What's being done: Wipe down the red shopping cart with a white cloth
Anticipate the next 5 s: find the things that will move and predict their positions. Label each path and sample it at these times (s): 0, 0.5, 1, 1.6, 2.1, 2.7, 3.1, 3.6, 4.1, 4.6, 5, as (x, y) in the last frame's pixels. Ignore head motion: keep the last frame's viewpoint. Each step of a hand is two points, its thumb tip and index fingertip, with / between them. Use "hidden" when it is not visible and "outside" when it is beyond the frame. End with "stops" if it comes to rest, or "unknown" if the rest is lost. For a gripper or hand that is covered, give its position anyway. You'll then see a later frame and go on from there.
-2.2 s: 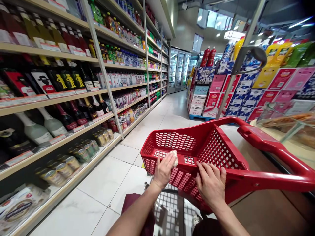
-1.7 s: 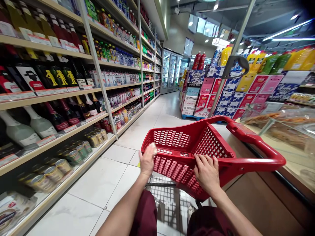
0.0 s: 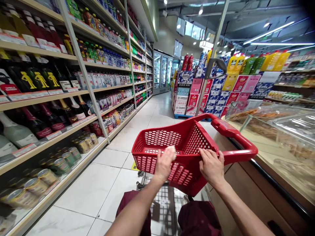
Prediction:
white cloth: (172, 152) (204, 151) (228, 150) (157, 151) (145, 151) (150, 152) (150, 151) (145, 149) (175, 150) (193, 151) (200, 151)
left hand: (165, 159)/(172, 150) (196, 158)/(202, 149) (221, 157)/(226, 150) (160, 157)/(165, 149) (145, 159)/(149, 150) (145, 159)/(150, 150) (146, 158)/(150, 150) (150, 157)/(155, 147) (170, 158)/(176, 150) (183, 157)/(191, 150) (191, 156)/(198, 147)
right hand: (204, 158)/(199, 148) (224, 157)/(223, 145) (235, 160)/(234, 145) (198, 161)/(194, 149) (183, 164)/(179, 154) (176, 164)/(173, 155) (180, 164)/(176, 154) (186, 164)/(182, 153) (194, 161)/(190, 150) (213, 162)/(210, 148) (217, 163)/(214, 148)

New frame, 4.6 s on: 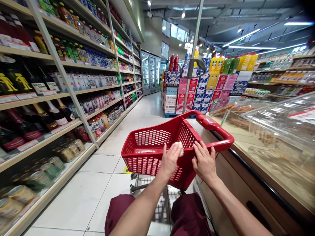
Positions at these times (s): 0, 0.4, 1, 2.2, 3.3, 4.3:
white cloth: (180, 148) (186, 147) (178, 145) (185, 165) (141, 154) (146, 165)
left hand: (171, 155)/(178, 148) (178, 153)/(184, 144) (166, 169)/(171, 155) (160, 181)/(165, 166) (129, 181)/(132, 167) (137, 180)/(139, 165)
right hand: (198, 157)/(195, 144) (201, 157)/(197, 144) (182, 152)/(177, 147) (187, 169)/(181, 162) (145, 167)/(137, 162) (152, 174)/(144, 170)

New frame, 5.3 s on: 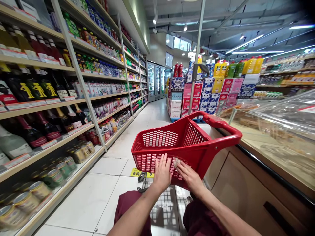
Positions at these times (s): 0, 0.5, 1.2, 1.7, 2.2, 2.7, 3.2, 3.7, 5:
red shopping cart: (175, 149) (174, 149) (173, 149) (172, 150) (171, 150) (167, 149) (167, 150) (167, 149) (171, 149)
white cloth: (176, 163) (197, 147) (225, 135) (223, 131) (197, 138) (209, 129) (179, 140) (183, 137) (153, 149)
left hand: (169, 171)/(171, 158) (180, 172)/(183, 159) (176, 164)/(178, 149) (169, 164)/(170, 148) (167, 164)/(169, 148) (168, 164)/(168, 149) (168, 165)/(167, 150) (157, 167)/(156, 151) (142, 170)/(140, 155)
right hand: (184, 169)/(176, 163) (199, 167)/(192, 158) (224, 154)/(217, 143) (222, 146)/(214, 136) (212, 147)/(201, 139) (204, 142)/(197, 134) (187, 148)/(179, 140) (182, 148)/(174, 140) (161, 157)/(153, 150)

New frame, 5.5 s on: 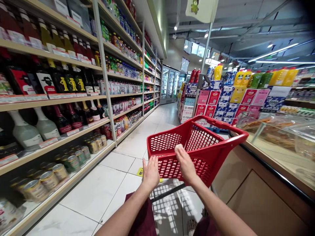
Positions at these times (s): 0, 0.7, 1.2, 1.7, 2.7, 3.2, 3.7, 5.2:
red shopping cart: (190, 152) (194, 153) (188, 152) (185, 149) (178, 148) (178, 147) (175, 147) (176, 146)
white cloth: (179, 149) (189, 159) (193, 160) (196, 163) (174, 158) (176, 160) (197, 161) (194, 169)
left hand: (158, 171)/(157, 158) (168, 170)/(171, 162) (162, 168)/(166, 160) (170, 171)/(173, 159) (153, 174)/(158, 158) (164, 175)/(170, 161) (162, 177)/(167, 161) (171, 189)/(174, 171)
right hand: (180, 160)/(173, 150) (192, 170)/(184, 161) (201, 172)/(193, 162) (201, 177)/(193, 162) (175, 170)/(170, 160) (187, 173)/(181, 163) (195, 173)/(190, 162) (201, 186)/(195, 174)

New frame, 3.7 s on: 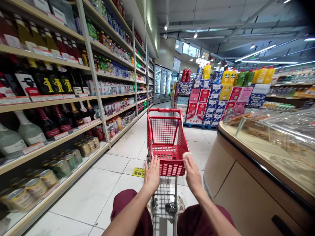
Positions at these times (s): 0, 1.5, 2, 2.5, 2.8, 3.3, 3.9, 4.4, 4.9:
white cloth: (186, 156) (184, 164) (165, 182) (163, 164) (169, 175) (186, 160) (183, 171) (178, 166) (157, 163)
left hand: (154, 174)/(159, 159) (163, 185)/(166, 167) (154, 185)/(154, 167) (152, 184)/(151, 167) (161, 183)/(160, 167) (170, 183)/(170, 167) (174, 183)/(175, 167) (165, 182)/(166, 166) (150, 180)/(152, 164)
right hand: (185, 168)/(180, 157) (190, 179)/(185, 168) (168, 183)/(162, 175) (167, 177)/(162, 169) (174, 179)/(169, 172) (189, 176)/(184, 166) (188, 179)/(181, 170) (181, 177)/(175, 169) (163, 174)/(156, 169)

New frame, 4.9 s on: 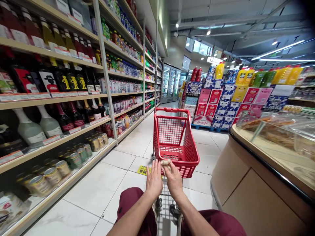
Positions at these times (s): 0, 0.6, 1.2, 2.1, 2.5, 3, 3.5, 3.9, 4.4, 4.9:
white cloth: (165, 163) (173, 153) (179, 154) (177, 153) (182, 153) (195, 154) (180, 154) (171, 153) (168, 153) (175, 153)
left hand: (157, 178)/(159, 163) (161, 171)/(164, 156) (164, 169)/(167, 157) (166, 172)/(170, 159) (165, 172)/(169, 159) (163, 172)/(168, 158) (162, 172)/(165, 157) (162, 170)/(164, 157) (159, 169)/(159, 155) (158, 167)/(159, 153)
right hand: (171, 175)/(164, 168) (174, 164)/(170, 158) (177, 163)/(175, 155) (183, 162)/(179, 154) (186, 164)/(181, 154) (189, 162)/(186, 153) (184, 163)/(180, 153) (174, 161)/(171, 153) (173, 162)/(168, 155) (178, 162)/(173, 155)

